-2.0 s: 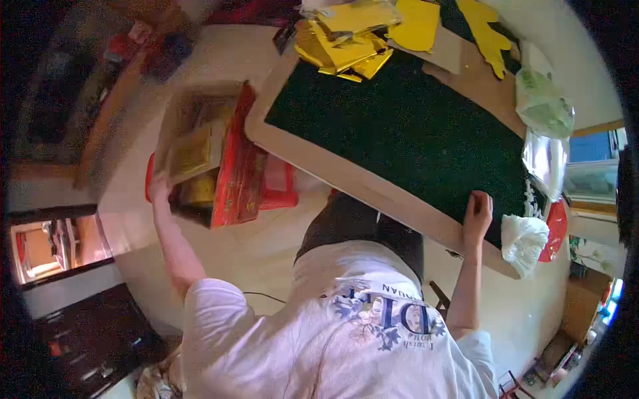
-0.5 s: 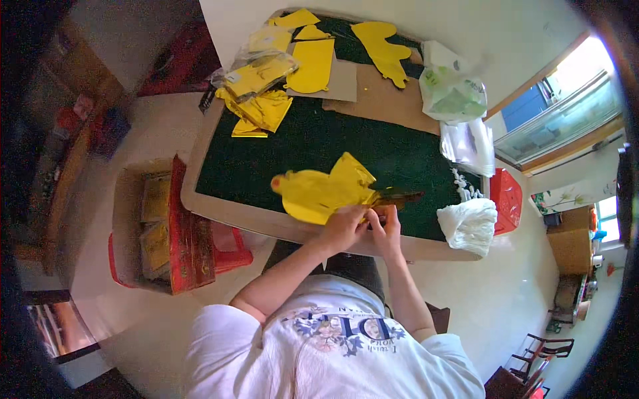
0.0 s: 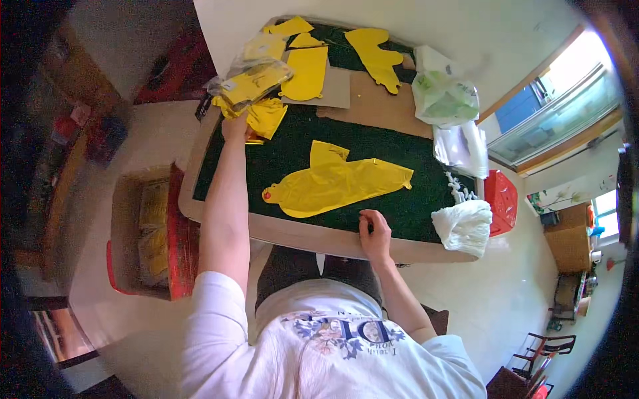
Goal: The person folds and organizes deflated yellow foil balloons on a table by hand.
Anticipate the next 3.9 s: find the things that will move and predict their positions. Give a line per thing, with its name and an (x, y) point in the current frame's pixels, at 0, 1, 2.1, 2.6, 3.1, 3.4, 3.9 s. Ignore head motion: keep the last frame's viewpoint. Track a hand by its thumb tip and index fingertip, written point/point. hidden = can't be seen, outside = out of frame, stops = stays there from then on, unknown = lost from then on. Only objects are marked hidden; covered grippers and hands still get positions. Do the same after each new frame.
gold foil number 4 balloon: hidden (234, 130) (347, 168) (365, 190) (349, 175) (324, 168) (327, 188)
left hand: (239, 111)/(235, 120) (248, 131)/(241, 130) (329, 170)/(331, 151) (349, 163)/(343, 156) (318, 136)/(301, 145) (286, 131)/(285, 132) (292, 151)/(288, 151)
right hand: (361, 218)/(361, 213) (362, 216)/(361, 211) (403, 177)/(403, 171) (415, 177)/(418, 171) (400, 160)/(398, 158) (384, 160)/(383, 148) (374, 166)/(378, 167)

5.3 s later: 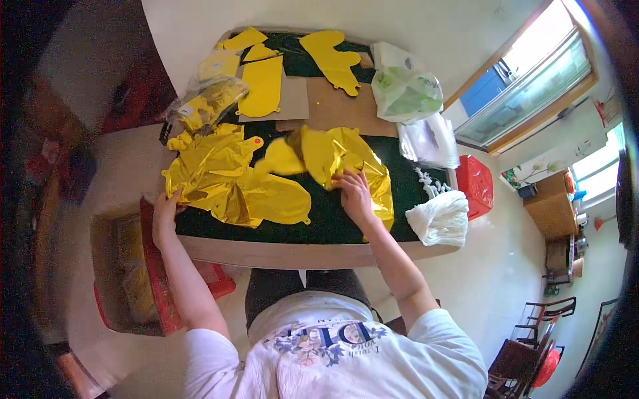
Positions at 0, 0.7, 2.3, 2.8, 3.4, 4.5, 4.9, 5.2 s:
gold foil balloon with red valve sticker: (232, 188) (234, 187) (292, 160) (310, 143) (272, 191) (253, 221) (248, 195) (249, 209)
left hand: (178, 188)/(178, 191) (179, 188)/(177, 191) (252, 133)/(239, 129) (256, 158)/(214, 113) (277, 203)/(276, 190) (237, 222)/(239, 215) (239, 218)/(225, 188) (245, 215)/(213, 171)
right hand: (344, 191)/(338, 180) (373, 148)/(378, 148) (338, 114)/(340, 109) (334, 129)/(336, 101) (302, 206)/(285, 158) (268, 204)/(266, 202) (274, 194)/(273, 183) (281, 207)/(270, 177)

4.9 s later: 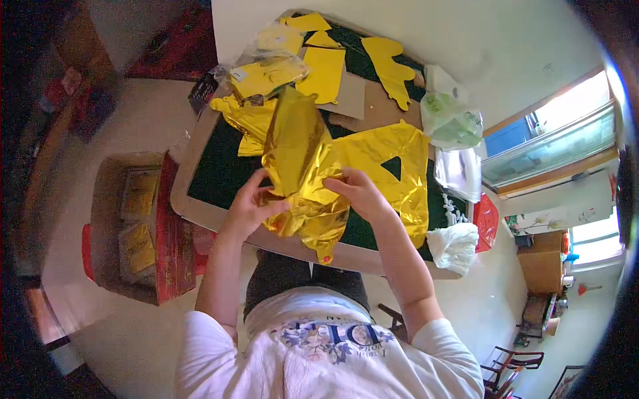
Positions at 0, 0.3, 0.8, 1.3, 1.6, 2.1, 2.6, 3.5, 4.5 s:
gold foil balloon with red valve sticker: (305, 180) (315, 195) (287, 177) (245, 173) (234, 166) (245, 142) (253, 143) stops
bunch of folded gold balloons: (248, 120) (248, 120) (248, 120) (257, 115) (247, 112) (246, 97) (245, 115) (226, 99) (226, 99)
left hand: (285, 201)/(275, 165) (296, 199)/(274, 145) (230, 163)/(262, 156) (233, 183)/(230, 170) (221, 176)/(215, 166) (231, 137)/(222, 121) (215, 113)/(210, 101) (271, 117)/(272, 116) (248, 111)/(251, 109)
right hand: (324, 185)/(321, 173) (336, 201)/(333, 168) (324, 159)/(323, 156) (291, 123)/(295, 128) (273, 124)/(278, 128) (286, 100)/(281, 101) (278, 127)/(284, 130) (263, 77)/(262, 87) (305, 115)/(295, 116)

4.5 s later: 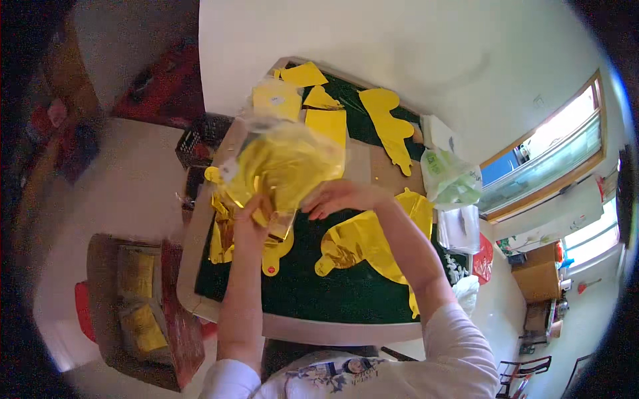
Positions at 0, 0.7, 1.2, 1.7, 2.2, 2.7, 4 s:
large clear balloon bag labelled 7: (280, 168) (245, 148) (230, 159) (258, 175) (289, 182) (250, 177) (237, 168)
small clear bag of gold balloons: (276, 101) (293, 94) (361, 80) (408, 127) stops
long gold foil balloon: (302, 76) (302, 76) (302, 76) (302, 76) (302, 76) (302, 76) (372, 124)
left hand: (254, 197)/(257, 194) (220, 190)/(226, 187) (209, 201)/(216, 193) (235, 208)/(239, 200) (254, 204)/(258, 197) (210, 227)/(216, 218) (224, 210)/(221, 200)
right hand: (322, 210)/(309, 207) (293, 115)/(299, 111) (378, 87)/(381, 85) (363, 136)/(358, 137) (320, 169)/(315, 171) (289, 103)/(291, 94) (417, 52)/(417, 44)

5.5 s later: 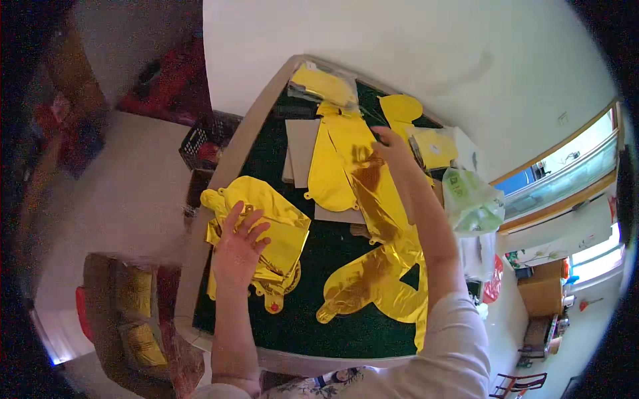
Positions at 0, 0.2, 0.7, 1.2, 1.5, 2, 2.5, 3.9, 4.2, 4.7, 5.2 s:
long gold foil balloon: (371, 180) (361, 174) (352, 171) (326, 169) stops
gold foil number 7 balloon: (401, 115) (401, 115) (401, 115) (401, 115) (399, 127) (399, 120) (387, 140) (428, 149) (424, 160) (464, 110) (495, 147)
stack of gold foil number balloons: hidden hidden hidden hidden hidden hidden hidden hidden hidden (384, 144) (399, 143)
left hand: (216, 232)/(233, 205) (226, 232)/(244, 208) (227, 231)/(245, 210) (228, 232)/(247, 211) (231, 232)/(248, 210) (231, 231)/(248, 211) (234, 232)/(250, 212) (386, 178)/(392, 162) (381, 186)/(382, 175) (383, 186)/(382, 171) (380, 183)/(384, 159)
right hand: (360, 136)/(364, 125) (373, 169)/(377, 155) (367, 158)/(368, 143) (400, 165)/(406, 159) (407, 169)/(411, 170) (410, 145)/(413, 144) (386, 166)/(386, 159) (393, 165)/(392, 166) (397, 161)/(398, 156) (509, 102)/(509, 102) (554, 142)/(556, 138)

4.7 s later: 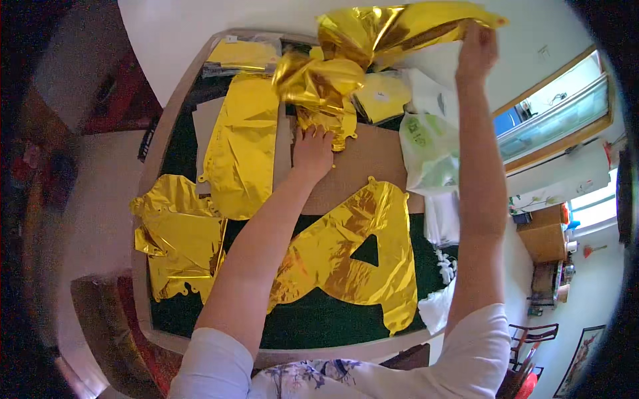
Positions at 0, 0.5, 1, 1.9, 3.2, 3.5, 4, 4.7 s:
gold foil number 7 balloon: (399, 35) (460, 80) (510, 102) (558, 273) (459, 358) (411, 286) (366, 270) (372, 286)
stack of gold foil number balloons: (324, 100) (343, 96) (334, 93) (329, 84) stops
left hand: (330, 148)/(329, 132) (328, 145)/(329, 118) (345, 142)/(333, 110) (518, 127)/(491, 64) (403, 283)/(411, 215) (324, 272)/(319, 245) (303, 271)/(294, 248) (340, 277)/(337, 252)
right hand: (473, 24)/(474, 25) (546, 73)/(548, 69) (565, 96)/(567, 91) unknown

